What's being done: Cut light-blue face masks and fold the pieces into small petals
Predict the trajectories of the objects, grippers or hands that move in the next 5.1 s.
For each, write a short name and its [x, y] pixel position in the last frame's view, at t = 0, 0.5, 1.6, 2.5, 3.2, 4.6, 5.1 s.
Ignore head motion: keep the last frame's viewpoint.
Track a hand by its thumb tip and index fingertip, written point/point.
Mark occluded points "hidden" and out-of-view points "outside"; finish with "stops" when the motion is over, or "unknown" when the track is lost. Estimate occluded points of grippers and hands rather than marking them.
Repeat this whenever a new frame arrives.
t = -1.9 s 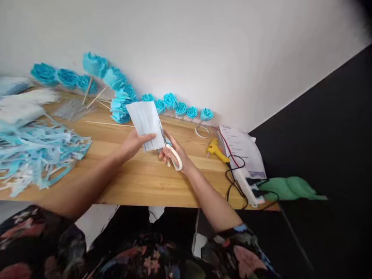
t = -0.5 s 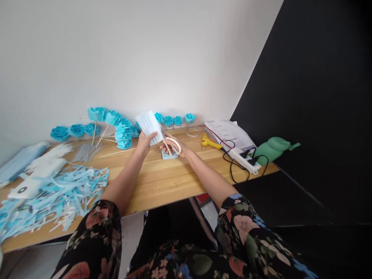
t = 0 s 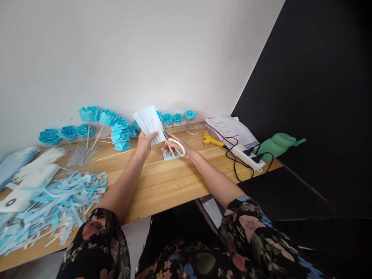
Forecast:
light-blue face mask: [150, 125] [150, 126] [148, 129] [147, 129] [147, 129] [149, 131] [151, 132]

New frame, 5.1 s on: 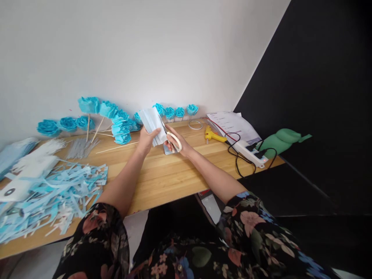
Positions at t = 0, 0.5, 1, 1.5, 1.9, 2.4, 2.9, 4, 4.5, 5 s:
light-blue face mask: [153, 126] [153, 125] [152, 125] [150, 128] [156, 131] [156, 131] [156, 131] [158, 135] stops
left hand: [161, 128]/[155, 123] [160, 128]/[155, 122] [160, 128]/[155, 123] [155, 125]/[149, 121] [161, 128]/[153, 122] [160, 128]/[153, 121] [160, 128]/[153, 121] [161, 128]/[153, 117] stops

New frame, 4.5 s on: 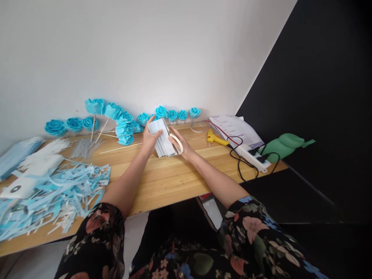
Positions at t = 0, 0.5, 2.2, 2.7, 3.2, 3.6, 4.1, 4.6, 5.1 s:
light-blue face mask: [161, 137] [160, 137] [162, 137] [163, 142] [174, 131] [199, 119] [193, 129] [191, 130] [184, 137]
white-handled scissors: [171, 136] [171, 137] [170, 134] [172, 137] [189, 128] [210, 117] [204, 127] [202, 128] [196, 134]
thin mask edge strip: hidden hidden hidden hidden hidden [174, 135] [171, 129] hidden hidden
left hand: [164, 130]/[156, 119] [164, 129]/[155, 118] [165, 129]/[155, 116] [161, 128]/[167, 130] [166, 133]/[167, 131] [174, 133]/[172, 136] [171, 132]/[170, 133] unknown
right hand: [167, 136]/[168, 126] [167, 137]/[168, 127] [165, 142]/[168, 125] [168, 148]/[164, 127] [181, 134]/[175, 121] [201, 119]/[199, 118] [197, 129]/[194, 127] [194, 131]/[193, 129] [190, 138]/[185, 134]

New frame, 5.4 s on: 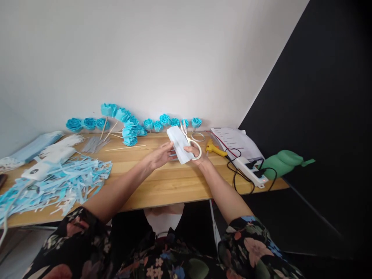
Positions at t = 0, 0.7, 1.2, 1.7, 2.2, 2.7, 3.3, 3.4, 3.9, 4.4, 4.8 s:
light-blue face mask: [180, 144] [156, 144] [155, 155] [154, 155] [157, 157] [159, 155] [163, 147] [162, 147] [162, 144] [165, 145] [163, 141]
white-handled scissors: [189, 141] [190, 148] [192, 147] stops
left hand: [175, 142]/[180, 142] [156, 139]/[159, 138] [159, 148]/[156, 146] [158, 149]/[156, 146] [161, 150]/[160, 147] [165, 148]/[163, 144] [162, 142]/[162, 141] [161, 143]/[161, 142] [156, 138]/[155, 142] [156, 139]/[157, 142] [162, 145]/[160, 141]
right hand: [183, 147]/[178, 143] [191, 150]/[188, 145] [193, 143]/[194, 137] [169, 140]/[164, 130] [167, 143]/[163, 139] [162, 147]/[159, 143] [169, 139]/[169, 139] [170, 138]/[169, 142] [172, 137]/[176, 146] [175, 136]/[180, 145] [175, 135]/[177, 144]

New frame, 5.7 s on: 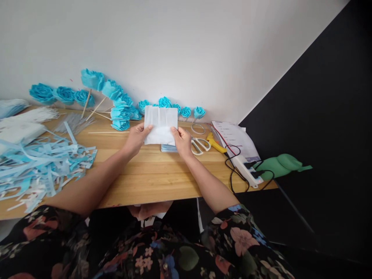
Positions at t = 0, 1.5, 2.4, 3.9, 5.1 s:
light-blue face mask: [160, 126] [163, 123] [161, 119] [158, 146] [159, 151]
left hand: [155, 126]/[155, 127] [166, 142]/[162, 143] [165, 140]/[160, 135] [155, 125]/[153, 134] [160, 132]/[156, 135]
right hand: [173, 127]/[179, 138] [171, 127]/[172, 135] [165, 133]/[165, 133] [169, 130]/[168, 133] [165, 133]/[167, 136]

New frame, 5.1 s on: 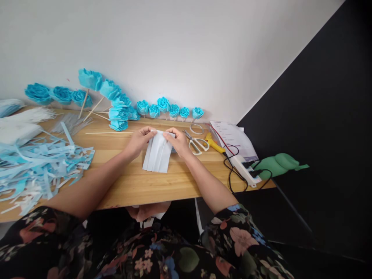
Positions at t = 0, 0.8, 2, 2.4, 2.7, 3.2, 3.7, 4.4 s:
light-blue face mask: [158, 151] [154, 159] [156, 143] [156, 139] [156, 139] [157, 133] [157, 131] [159, 126]
left hand: [158, 132]/[155, 135] [162, 136]/[160, 138] [148, 124]/[145, 128] unknown
right hand: [163, 133]/[165, 136] [159, 137]/[158, 136] [171, 126]/[168, 131] [163, 134]/[166, 139] [162, 134]/[165, 137] [169, 128]/[170, 131] [166, 130]/[168, 137] [169, 128]/[172, 137]

